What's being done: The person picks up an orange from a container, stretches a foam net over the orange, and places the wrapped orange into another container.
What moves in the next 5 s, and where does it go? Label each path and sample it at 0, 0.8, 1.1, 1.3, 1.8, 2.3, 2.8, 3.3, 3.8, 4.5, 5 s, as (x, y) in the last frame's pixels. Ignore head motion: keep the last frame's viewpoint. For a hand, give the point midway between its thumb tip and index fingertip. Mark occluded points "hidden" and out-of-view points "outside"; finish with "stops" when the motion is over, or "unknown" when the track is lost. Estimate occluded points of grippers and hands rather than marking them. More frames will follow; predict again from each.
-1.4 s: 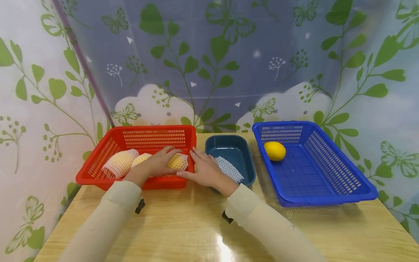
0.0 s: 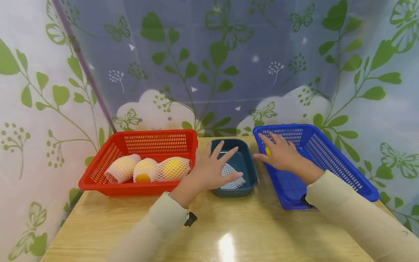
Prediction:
yellow orange: (273, 152) (275, 154) (275, 153) (275, 153) (275, 153) (275, 151) (277, 149) (278, 147) (278, 146) (258, 161) (239, 177)
left hand: (238, 159) (278, 181) (279, 182) unknown
right hand: (254, 143) (268, 148) (266, 151) (268, 152) (269, 151) (270, 150) (272, 148) (273, 146) (272, 146) (256, 158) (240, 173)

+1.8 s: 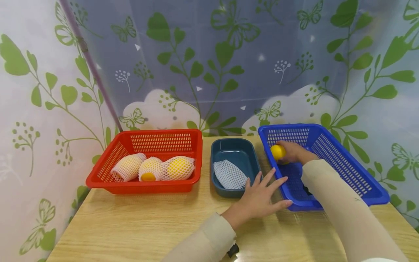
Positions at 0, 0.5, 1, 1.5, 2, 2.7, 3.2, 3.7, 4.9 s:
yellow orange: (280, 153) (280, 152) (282, 149) (284, 148) (283, 147) (263, 161) (244, 177) (239, 183) (234, 210)
right hand: (274, 151) (275, 150) (277, 148) (279, 146) (277, 146) (261, 158) (245, 173) (241, 178) (234, 205)

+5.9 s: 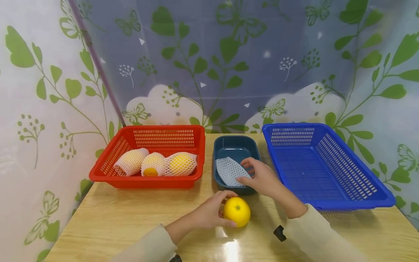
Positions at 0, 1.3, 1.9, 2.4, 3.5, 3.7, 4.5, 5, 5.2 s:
white foam net: (232, 172) (229, 172) (229, 172) (231, 168) (240, 161) (242, 161) (241, 174) (239, 171) (239, 171)
left hand: (236, 205) (235, 206) (236, 206) (235, 206) (235, 202) (232, 193) (225, 158) (224, 161) (223, 162)
right hand: (238, 170) (237, 169) (237, 172) (237, 165) (246, 164) (249, 165) (249, 176) (245, 177) (246, 172)

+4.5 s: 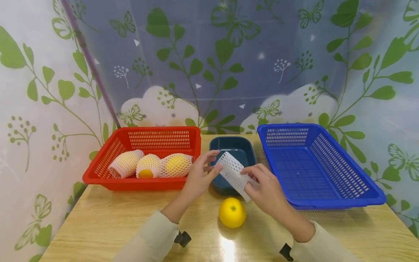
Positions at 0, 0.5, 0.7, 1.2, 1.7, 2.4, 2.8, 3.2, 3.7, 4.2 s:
white foam net: (235, 174) (234, 172) (234, 172) (231, 191) (221, 201) (233, 190) (233, 197) (233, 205) stops
left hand: (221, 159) (220, 162) (218, 162) (219, 170) (223, 182) (223, 187) (219, 201) (219, 206) (218, 208) (221, 203)
right hand: (244, 176) (240, 178) (241, 173) (243, 156) (232, 178) (237, 184) (243, 192) (244, 195) (243, 201) (242, 202)

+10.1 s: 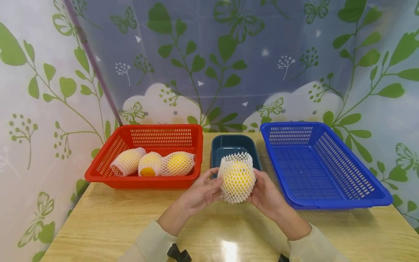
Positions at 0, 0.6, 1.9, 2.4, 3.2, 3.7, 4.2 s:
yellow orange: (237, 178) (234, 178) (234, 175) (235, 178) (232, 183) (231, 184) (233, 187)
white foam net: (237, 177) (235, 178) (234, 176) (235, 180) (232, 184) (231, 185) (233, 188)
left hand: (223, 172) (221, 170) (223, 171) (222, 171) (225, 174) (225, 174) (229, 177)
right hand: (246, 168) (244, 171) (239, 171) (240, 173) (237, 175) (237, 177) (238, 179)

